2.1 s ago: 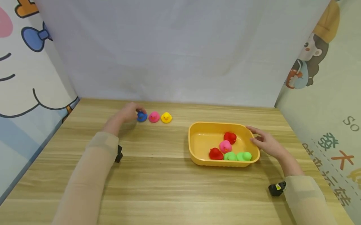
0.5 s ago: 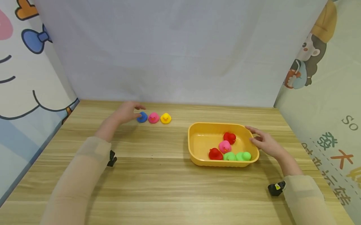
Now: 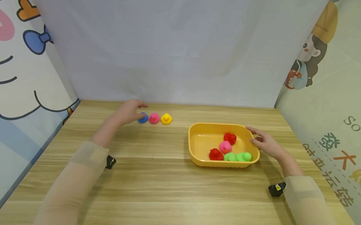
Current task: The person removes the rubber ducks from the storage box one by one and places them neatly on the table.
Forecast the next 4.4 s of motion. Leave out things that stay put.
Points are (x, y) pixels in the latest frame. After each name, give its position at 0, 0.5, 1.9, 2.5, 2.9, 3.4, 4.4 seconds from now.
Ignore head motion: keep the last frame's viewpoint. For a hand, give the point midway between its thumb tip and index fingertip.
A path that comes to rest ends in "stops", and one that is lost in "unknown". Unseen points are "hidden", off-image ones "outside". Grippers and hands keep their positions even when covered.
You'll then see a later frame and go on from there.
left hand: (147, 111) (153, 112) (190, 127) (205, 137) (209, 144) (213, 149) (213, 152)

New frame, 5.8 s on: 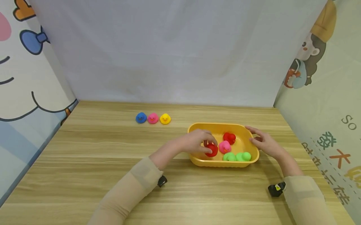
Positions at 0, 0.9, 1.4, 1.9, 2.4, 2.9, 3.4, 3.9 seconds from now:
red rubber duck: (211, 149) (202, 142) (195, 136) (184, 130) (172, 123) (156, 117) (142, 110) (134, 107)
left hand: (210, 147) (202, 142) (194, 136) (185, 131) (172, 124) (157, 117) (143, 111) (135, 106)

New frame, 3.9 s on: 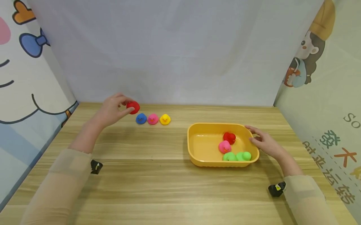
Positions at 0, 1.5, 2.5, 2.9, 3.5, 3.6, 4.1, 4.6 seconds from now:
red rubber duck: (133, 108) (129, 113) (128, 118) stops
left hand: (134, 107) (131, 111) (130, 115) (128, 112) (132, 109) (133, 109) (138, 109) (143, 109)

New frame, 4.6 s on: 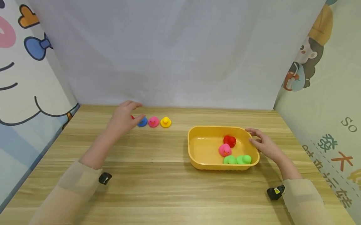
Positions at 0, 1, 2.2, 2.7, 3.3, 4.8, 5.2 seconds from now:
left hand: (144, 111) (164, 112) (204, 139) (211, 148) (220, 152) (227, 159) (227, 158)

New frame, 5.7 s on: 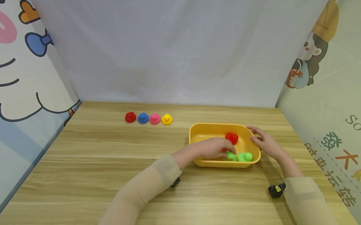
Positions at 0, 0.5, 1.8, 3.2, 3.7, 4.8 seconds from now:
green rubber duck: (231, 156) (226, 153) (203, 134) (173, 126) (169, 128) (166, 131)
left hand: (227, 155) (224, 151) (201, 132) (170, 125) (168, 125) (166, 128)

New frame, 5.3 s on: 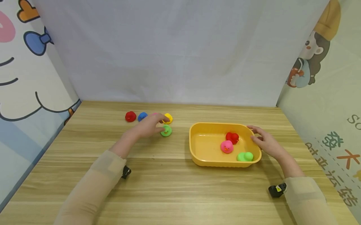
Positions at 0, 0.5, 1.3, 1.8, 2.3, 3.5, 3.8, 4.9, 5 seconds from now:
left hand: (166, 125) (173, 123) (188, 124) (199, 126) (213, 133) (225, 145) stops

